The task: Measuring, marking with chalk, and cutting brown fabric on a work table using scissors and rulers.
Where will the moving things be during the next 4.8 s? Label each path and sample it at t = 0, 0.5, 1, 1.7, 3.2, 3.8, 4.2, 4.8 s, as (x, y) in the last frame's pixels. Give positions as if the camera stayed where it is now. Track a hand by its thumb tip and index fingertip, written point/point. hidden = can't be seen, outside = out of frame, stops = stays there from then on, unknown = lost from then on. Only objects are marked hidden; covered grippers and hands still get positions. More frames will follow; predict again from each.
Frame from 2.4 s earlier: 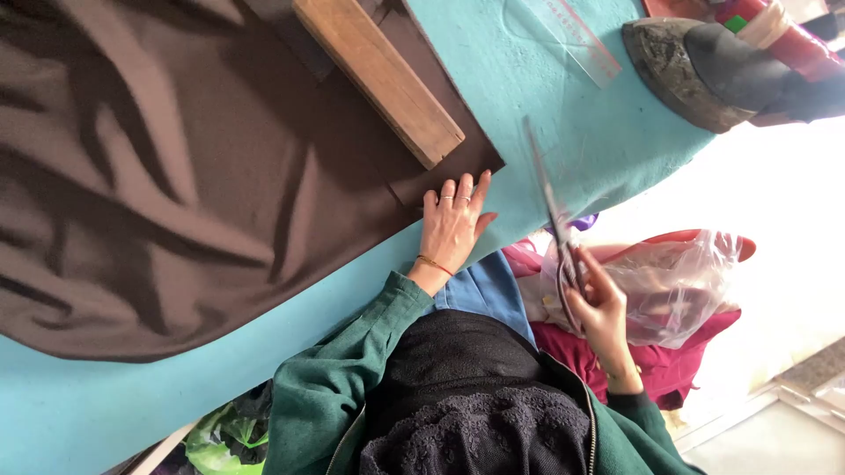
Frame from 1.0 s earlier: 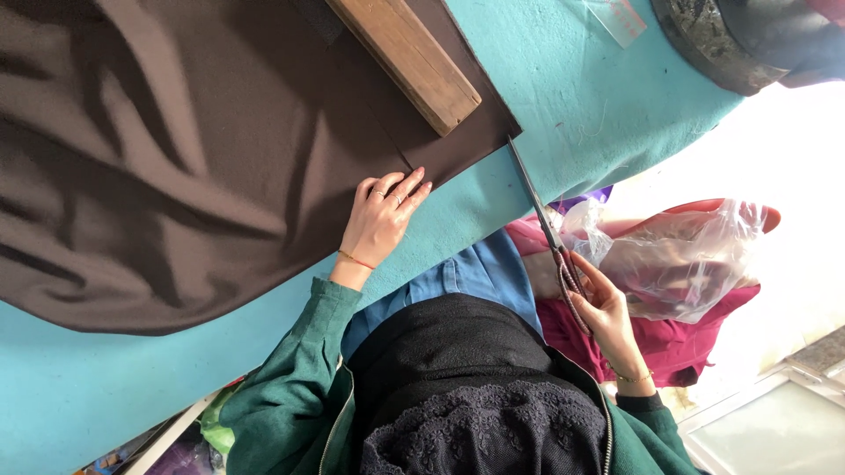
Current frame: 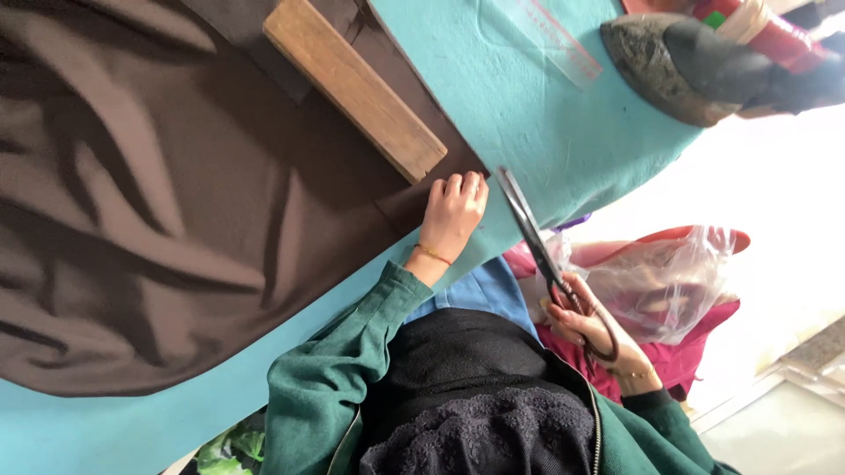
large tailor's scissors: (544, 260) (561, 252) (534, 234) (532, 230) (517, 214) (504, 200) (487, 182) (484, 178)
left hand: (476, 183)/(477, 179) (475, 182)/(474, 179) (475, 186)/(477, 182) (476, 183)/(474, 183) (468, 191)/(476, 184) (466, 191)/(464, 186) (465, 192)/(462, 190) (461, 191)/(459, 190)
right hand: (562, 315)/(556, 275) (611, 292)/(583, 263) (565, 269)/(534, 228) (548, 259)/(530, 224) (527, 237)/(513, 218) (519, 226)/(503, 205) (489, 212)/(487, 190) (499, 201)/(479, 202)

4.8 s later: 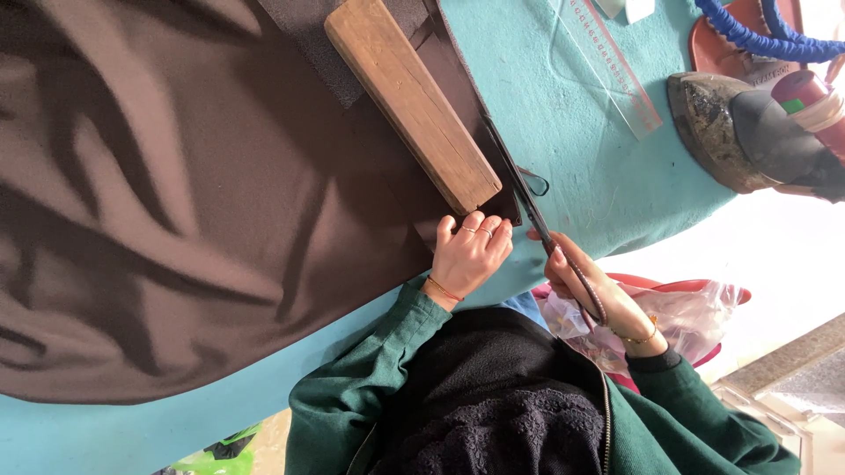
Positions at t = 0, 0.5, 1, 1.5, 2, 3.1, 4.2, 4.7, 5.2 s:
large tailor's scissors: (537, 220) (530, 205) (525, 194) (519, 188) (515, 173) (505, 154) (550, 180) (523, 359) (488, 351)
left hand: (510, 228)/(505, 226) (506, 230)/(502, 228) (505, 230)/(501, 227) (504, 229)/(499, 231) (504, 228)/(497, 235) (504, 229)/(499, 233) (507, 234)/(500, 239) (419, 282)/(420, 266) (427, 279)/(426, 258)
right hand: (553, 249)/(525, 241) (538, 230)/(520, 220) (536, 221)/(516, 221) (522, 208)/(511, 204) (514, 186)/(502, 192) (504, 166)/(499, 177) (566, 209)/(537, 202) (554, 399)/(523, 358) (512, 396)/(496, 356)

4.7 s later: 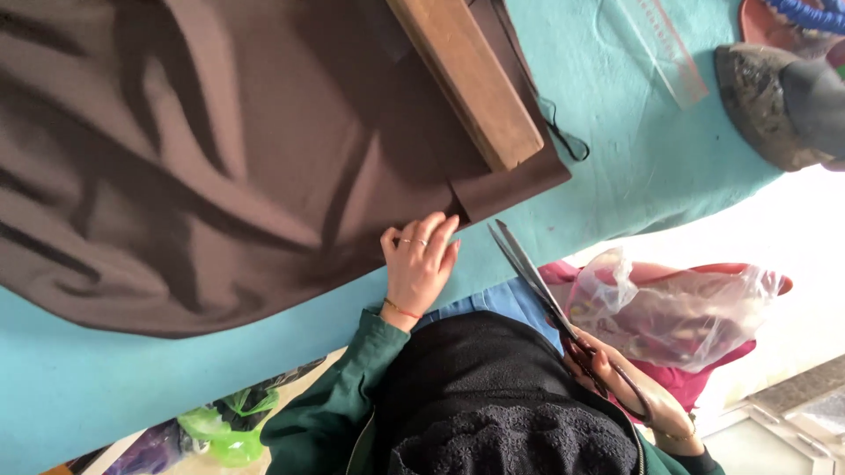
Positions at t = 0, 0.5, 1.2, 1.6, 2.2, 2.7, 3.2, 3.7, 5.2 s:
large tailor's scissors: (560, 317) (521, 313) (510, 306) (504, 301) (503, 292) (498, 281) (487, 255) (477, 234) (450, 183)
large brown fabric: (271, 145) (271, 145) (271, 145) (271, 145) (271, 145) (271, 145) (271, 145) (271, 145) (247, 132)
left hand: (457, 237)/(460, 220) (465, 236)/(464, 216) (449, 224)/(453, 206) (440, 216)/(455, 197) (449, 222)/(450, 196) (446, 232)/(442, 222) (438, 227)/(435, 225) (423, 224)/(417, 228) (380, 226)/(375, 240)
right hand: (592, 353)/(559, 319) (547, 354)/(529, 318) (525, 346)/(514, 308) (520, 341)/(508, 303) (521, 331)/(503, 306) (513, 314)/(492, 293) (507, 286)/(482, 274) (499, 262)/(473, 259) (475, 207)/(456, 221)

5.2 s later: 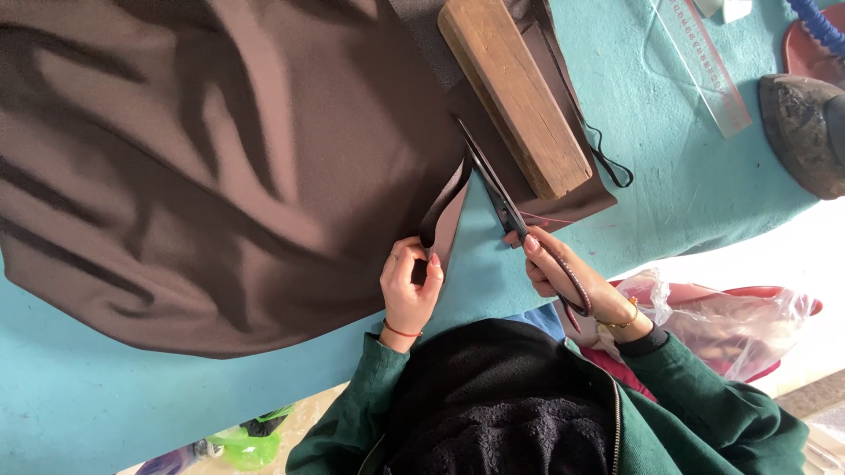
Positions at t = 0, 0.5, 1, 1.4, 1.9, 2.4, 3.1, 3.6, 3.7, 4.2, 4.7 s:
large tailor's scissors: (510, 215) (505, 206) (520, 242) (589, 311) (667, 147) (660, 76) (668, 80) stops
wooden block: (515, 95) (515, 95) (515, 95) (515, 95) (515, 95) (515, 95) (534, 80) (553, 164) (543, 177) (503, 191) (501, 191)
large brown fabric: (297, 156) (296, 157) (287, 154) (282, 145) (301, 160) stops
left hand: (431, 252)/(426, 266) (428, 255)/(421, 268) (395, 248)/(389, 262) (312, 206)/(304, 209) (500, 191)/(495, 164) (495, 178)/(485, 151) (496, 177)/(489, 149) (435, 229)/(436, 220) (428, 250)/(425, 244) (439, 248)/(436, 236) (448, 244)/(447, 230)
right hand: (528, 237)/(506, 247) (525, 230)/(504, 241) (552, 273)/(516, 276) (599, 346)/(570, 318) (639, 193)/(677, 162) (655, 132)/(689, 74) (520, 97)/(542, 4) (585, 187)/(547, 143) (554, 200)/(509, 175) (511, 210)/(462, 206) (523, 214)/(483, 173)

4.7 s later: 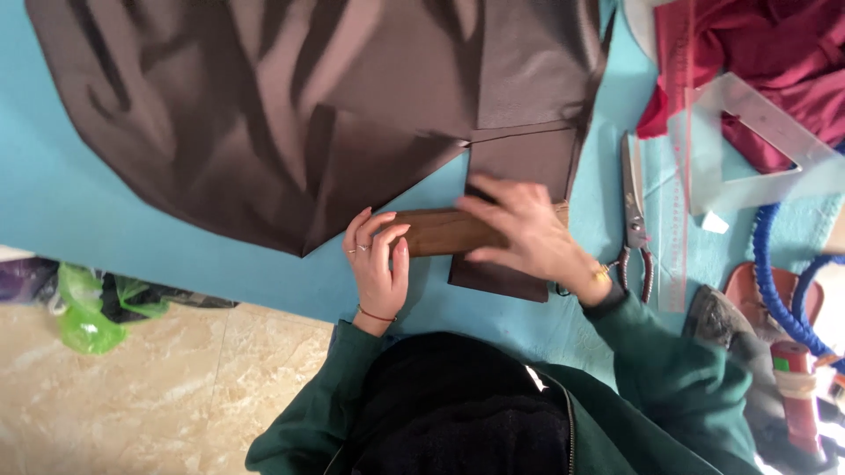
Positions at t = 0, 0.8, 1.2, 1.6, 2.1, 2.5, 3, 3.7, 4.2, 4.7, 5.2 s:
large tailor's scissors: (635, 227) (661, 252) (710, 206) (698, 163) (662, 133) (660, 132) (660, 129) (656, 131) (653, 128) (610, 128) (608, 126)
left hand: (401, 239)/(408, 229) (580, 200)/(553, 171) (580, 203)/(553, 176) (580, 208)/(555, 179) (580, 208)/(554, 177) (581, 207)/(553, 176) (582, 206)/(555, 177) (582, 206)/(555, 176) (581, 204)/(551, 174) (538, 193)/(500, 169) (536, 191)/(499, 169)
right hand: (474, 257)/(465, 202) (646, 300)/(669, 266) (764, 252)/(718, 219) (738, 181)/(691, 165) (695, 148)/(650, 139) (694, 147)/(648, 136) (694, 145)/(657, 132) (685, 145)/(649, 137) (684, 144)/(654, 141) (655, 137)/(614, 125) (641, 138)/(619, 147)

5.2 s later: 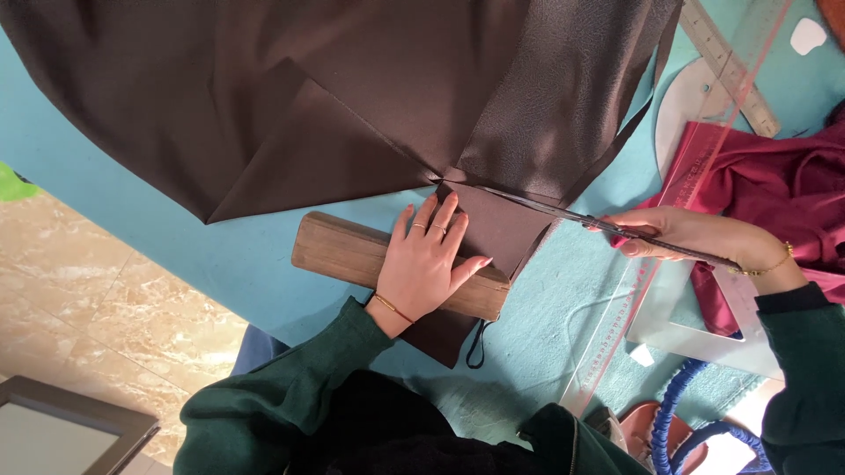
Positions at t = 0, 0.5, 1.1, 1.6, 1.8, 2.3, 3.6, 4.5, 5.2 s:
large tailor's scissors: (590, 222) (577, 218) (573, 216) (568, 216) (572, 223) (571, 276) (531, 325) (408, 318) (416, 275)
wooden block: (400, 267) (400, 267) (400, 267) (400, 267) (400, 267) (400, 267) outside outside outside
large brown fabric: (337, 82) (337, 82) (337, 82) (337, 82) (337, 82) (337, 82) (337, 82) outside outside
left hand: (488, 259)/(461, 219) (490, 257)/(463, 217) (486, 252)/(460, 216) (446, 219)/(438, 206) (448, 221)/(439, 206) (438, 304)/(444, 246) outside (472, 176)/(470, 166) (495, 183)/(496, 182)
right hand: (615, 251)/(592, 246) (593, 245)/(566, 224) (590, 241)/(563, 229) (580, 235)/(565, 242) (585, 249)/(568, 247) (538, 308)/(574, 298) (516, 342)/(529, 326) (366, 341)/(417, 326) (356, 298)/(427, 292)

